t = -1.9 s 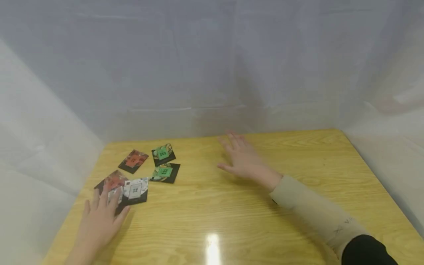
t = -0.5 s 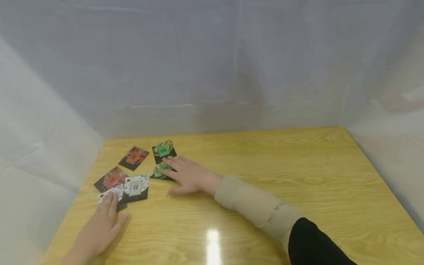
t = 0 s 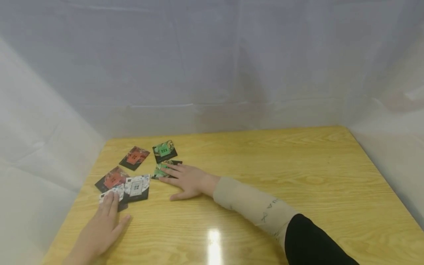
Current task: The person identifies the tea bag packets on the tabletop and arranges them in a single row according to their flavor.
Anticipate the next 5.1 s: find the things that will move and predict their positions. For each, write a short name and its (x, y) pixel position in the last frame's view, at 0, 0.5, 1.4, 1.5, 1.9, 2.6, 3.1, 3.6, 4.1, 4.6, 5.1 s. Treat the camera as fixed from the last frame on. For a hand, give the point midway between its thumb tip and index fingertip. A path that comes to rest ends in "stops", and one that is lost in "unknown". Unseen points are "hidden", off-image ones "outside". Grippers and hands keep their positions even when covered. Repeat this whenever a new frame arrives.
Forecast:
green and black tea packet: (166, 170) (173, 171) (194, 168) (197, 168) (207, 166) (246, 152) (274, 147) (296, 147) (307, 149) (318, 151) (319, 151)
green and black tea packet: (165, 151) (168, 152) (177, 152) (178, 152) (182, 153) stops

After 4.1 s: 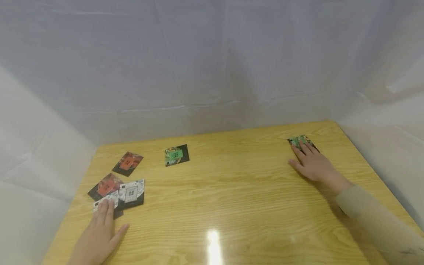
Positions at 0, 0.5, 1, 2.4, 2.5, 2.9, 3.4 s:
green and black tea packet: (298, 145) (309, 146) stops

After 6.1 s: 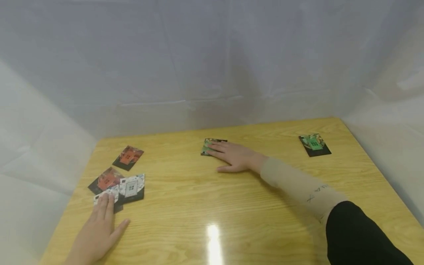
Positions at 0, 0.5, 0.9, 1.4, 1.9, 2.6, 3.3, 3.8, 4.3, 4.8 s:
green and black tea packet: (214, 147) (239, 144) (260, 142) (275, 145) (276, 147) (276, 147) (280, 147) stops
right hand: (206, 159) (227, 155) (244, 151) (255, 152) (262, 150) (264, 157) (265, 157) (267, 156) (267, 156) (260, 153)

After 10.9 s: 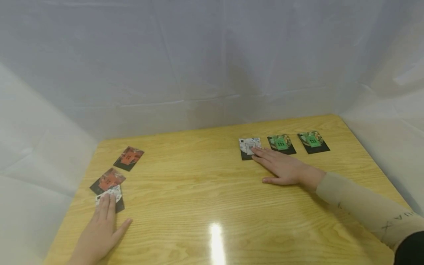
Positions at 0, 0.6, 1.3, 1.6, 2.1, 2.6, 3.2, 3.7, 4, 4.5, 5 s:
white and black tea packet: (109, 199) (116, 199) (142, 187) (153, 178) (181, 163) (199, 157) (208, 154) (215, 152) (219, 151) stops
left hand: (121, 205) (125, 204) (151, 193) (161, 184) (186, 170) (204, 163) (212, 160) unknown

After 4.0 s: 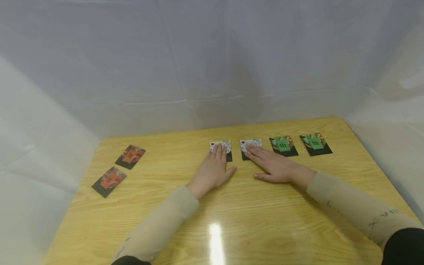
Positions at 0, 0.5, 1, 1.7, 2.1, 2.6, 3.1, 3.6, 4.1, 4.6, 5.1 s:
red and black tea packet: (109, 181) (109, 181) (109, 181) (109, 181) (109, 181) (109, 181) (109, 181) (109, 183) (116, 186) (129, 187) (144, 178)
left hand: (225, 155) (226, 154) (219, 154) (178, 159) (157, 163) (136, 170) (120, 177) (116, 186) (126, 190) (138, 191) (154, 185)

